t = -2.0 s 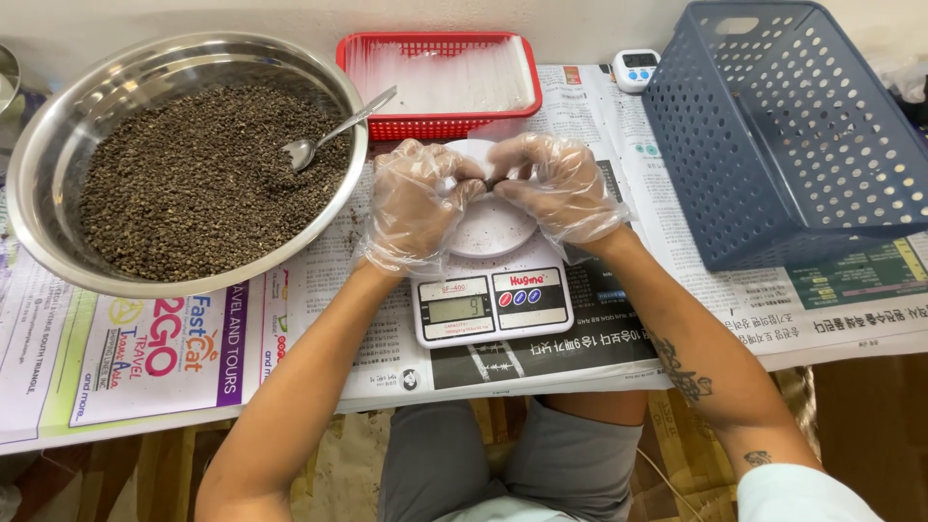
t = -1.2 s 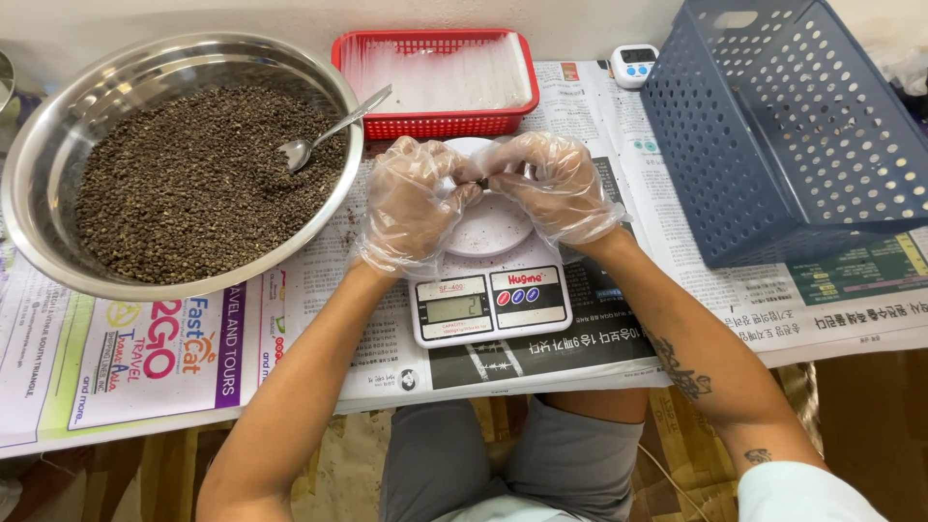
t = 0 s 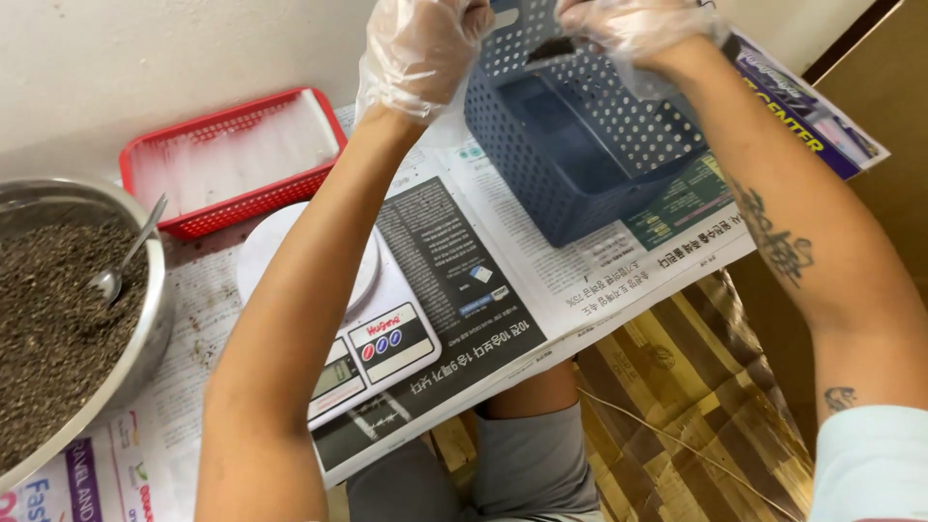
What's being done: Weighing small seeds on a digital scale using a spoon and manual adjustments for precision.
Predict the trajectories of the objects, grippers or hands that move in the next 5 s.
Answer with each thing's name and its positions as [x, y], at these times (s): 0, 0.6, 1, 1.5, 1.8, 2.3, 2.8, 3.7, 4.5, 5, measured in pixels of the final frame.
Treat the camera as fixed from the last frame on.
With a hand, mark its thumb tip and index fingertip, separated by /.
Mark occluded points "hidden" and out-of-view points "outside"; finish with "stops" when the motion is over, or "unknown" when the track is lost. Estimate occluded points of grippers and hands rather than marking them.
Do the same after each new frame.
left hand: [468, 11]/[460, 21] [462, 9]/[478, 8] [442, 23]/[466, 3] [438, 40]/[471, 7] [439, 39]/[472, 3] [451, 43]/[474, 7] [456, 45]/[481, 5] [244, 96]/[246, 62] [163, 171]/[145, 174] [120, 171]/[112, 182]
right hand: [569, 18]/[574, 32] [502, 86]/[499, 79] [497, 109]/[500, 103] [494, 87]/[506, 97] [476, 50]/[490, 48] [477, 38]/[489, 60] [483, 59]/[498, 75] unknown

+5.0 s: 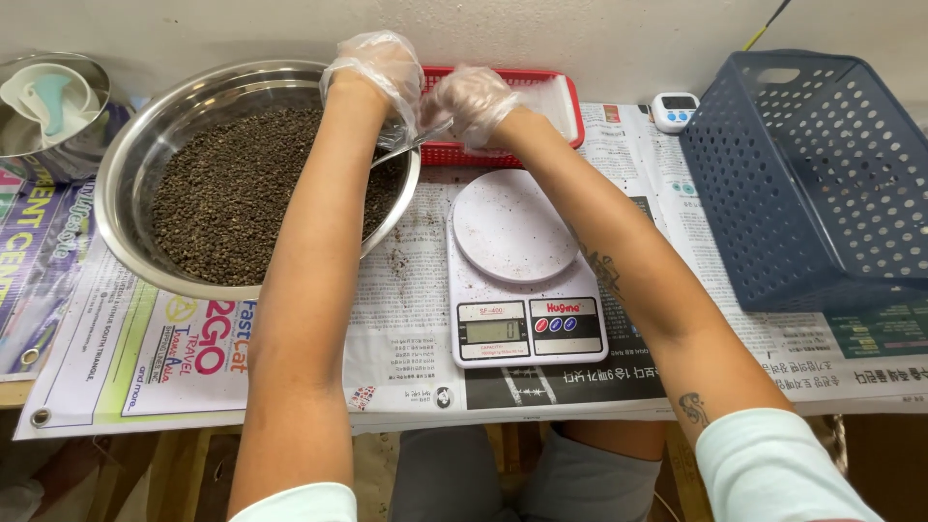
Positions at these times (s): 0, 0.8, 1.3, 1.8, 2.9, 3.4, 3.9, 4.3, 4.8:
small clear plastic seed packet: hidden [558, 93] [558, 129] [540, 150] [535, 176] [518, 167] [515, 169] [511, 187] [510, 186]
left hand: [404, 94]/[392, 99] [404, 42]/[431, 24] [557, 114]/[558, 113] [540, 157]/[537, 159] [536, 181]/[531, 170] [518, 192]/[519, 165] [536, 203]/[525, 155] [520, 215]/[512, 188] [540, 215]/[513, 200]
right hand: [446, 134]/[422, 126] [552, 40]/[543, 45] [563, 120]/[564, 127] [566, 141]/[575, 129] [533, 167]/[534, 163] [538, 192]/[527, 182] [534, 180]/[515, 165] [533, 200]/[509, 193] [525, 202]/[508, 189]

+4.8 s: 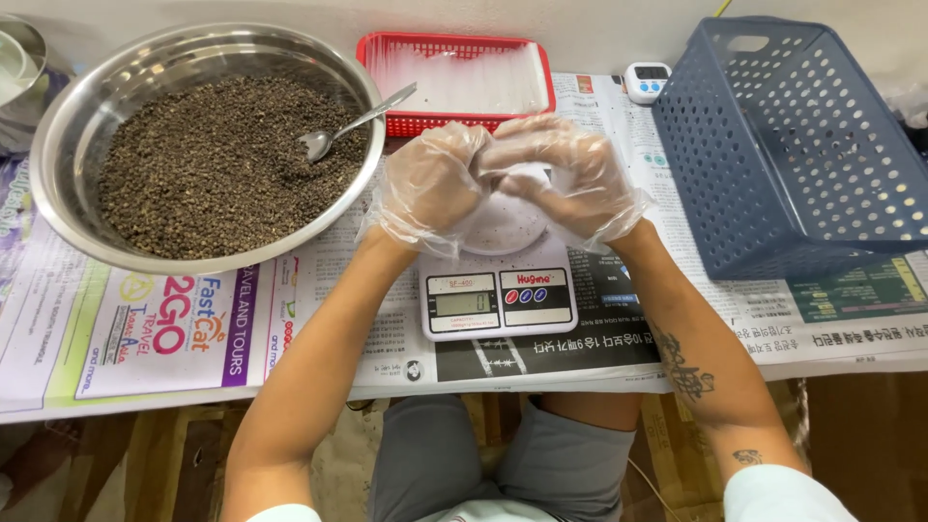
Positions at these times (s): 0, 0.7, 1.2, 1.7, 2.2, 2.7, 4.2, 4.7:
small clear plastic seed packet: [484, 160] [172, 54] [154, 82] [132, 62] [131, 65] [121, 64] [141, 72] [122, 77]
metal spoon: [354, 123] [311, 141] [261, 59] [226, 109] [223, 120] hidden [223, 116] [245, 53]
left hand: [517, 191]/[490, 177] [166, 87]/[163, 87] [149, 111]/[141, 106] [114, 87]/[111, 91] [112, 89]/[109, 92] [107, 86]/[105, 88] [122, 101]/[124, 99] [101, 104]/[95, 98]
right hand: [498, 175]/[481, 161] [338, 112]/[351, 119] [294, 39]/[327, 54] [250, 84]/[253, 104] [298, 109]/[285, 123] [270, 101]/[261, 118] [303, 84]/[318, 99] [311, 36]/[300, 37]

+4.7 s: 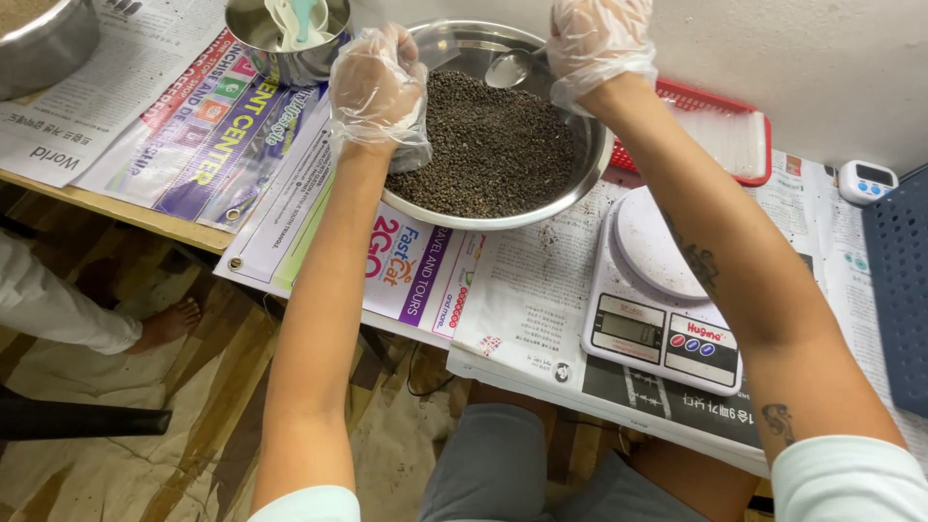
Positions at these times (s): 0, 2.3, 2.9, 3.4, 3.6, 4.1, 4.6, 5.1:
small clear plastic seed packet: [432, 51] [440, 72] [455, 67] [608, 85] [633, 72] [715, 118] [770, 175] [734, 206]
metal spoon: [534, 57] [566, 53] [526, 140] [537, 147] stops
left hand: [406, 66]/[409, 61] [422, 18]/[469, 69] [436, 16]/[486, 40] [622, 56]/[630, 35] [624, 98]/[627, 61] [699, 119]/[717, 99] [749, 176]/[782, 147] [719, 209]/[737, 173]
right hand: [574, 55]/[569, 55] [581, 39]/[595, 40] [557, 127]/[556, 136] [603, 88]/[605, 92] [649, 85]/[645, 92] [715, 130]/[723, 114] [764, 184]/[785, 166] [720, 205]/[739, 191]

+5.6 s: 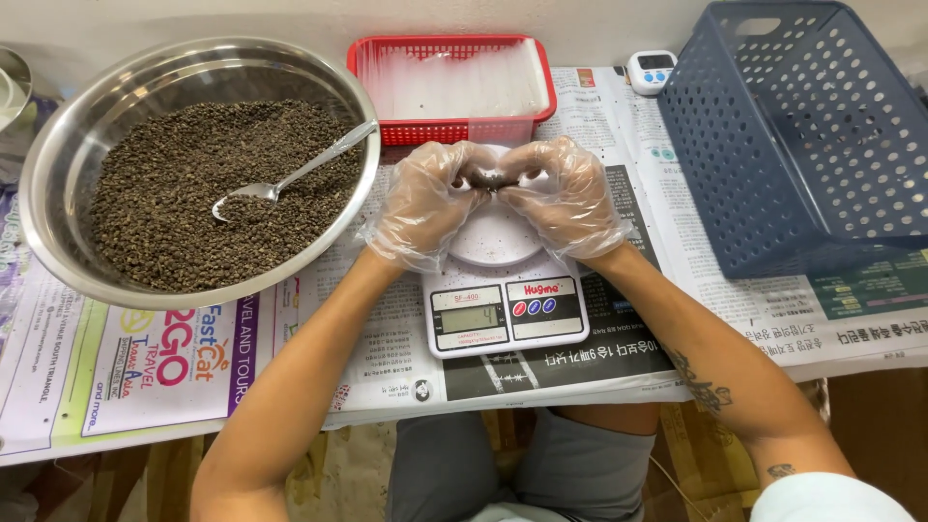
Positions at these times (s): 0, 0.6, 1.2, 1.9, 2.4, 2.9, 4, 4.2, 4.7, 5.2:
small clear plastic seed packet: [493, 177] [490, 185] [495, 184] [500, 190] [489, 209] [491, 213] [491, 213] [491, 213] [472, 199] [507, 176]
left hand: [486, 193]/[495, 163] [491, 177]/[495, 171] [490, 188]/[495, 181] [492, 175]/[493, 177] [477, 185]/[480, 186] [468, 175]/[449, 120] [477, 152]/[447, 125] [493, 177]/[432, 116] [460, 154]/[463, 117] [503, 196]/[497, 162]
right hand: [502, 173]/[501, 165] [494, 179]/[494, 168] [499, 179]/[494, 165] [507, 164]/[502, 158] [502, 186]/[506, 154] [509, 175]/[521, 140] [515, 159]/[515, 142] [516, 159]/[517, 146] [522, 172]/[522, 161] [517, 168]/[515, 166]

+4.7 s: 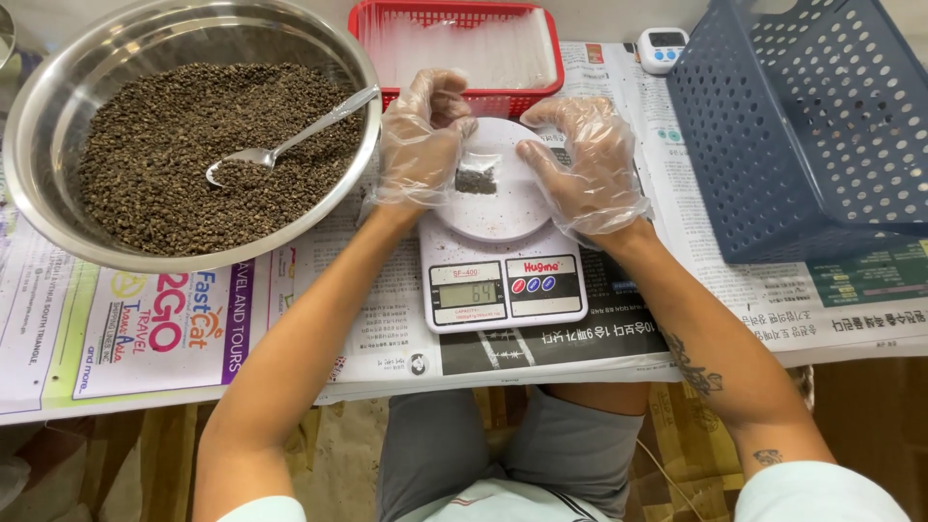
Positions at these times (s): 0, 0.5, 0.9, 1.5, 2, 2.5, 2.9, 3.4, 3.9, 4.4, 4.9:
small clear plastic seed packet: [477, 171] [516, 146] [502, 157] [510, 147] [508, 148] [502, 162] [505, 163] [511, 158] [514, 164] [515, 149] [513, 144]
left hand: [466, 126]/[470, 86] [509, 169]/[504, 134] [500, 177]/[499, 159] [505, 154]/[508, 146] [508, 152]/[513, 141] [505, 173]/[504, 153] [505, 170]/[510, 159] [504, 159]/[505, 153] [501, 147]/[497, 147] [507, 148]/[504, 158] [517, 156]/[509, 154]
right hand: [529, 147]/[530, 135] [525, 140]/[523, 138] [509, 163]/[510, 159] [521, 150]/[519, 149] [517, 149]/[515, 141] [510, 162]/[506, 152] [513, 163]/[505, 158] [511, 142]/[510, 144] [521, 140]/[525, 127] [512, 165]/[517, 149] [518, 156]/[530, 133]

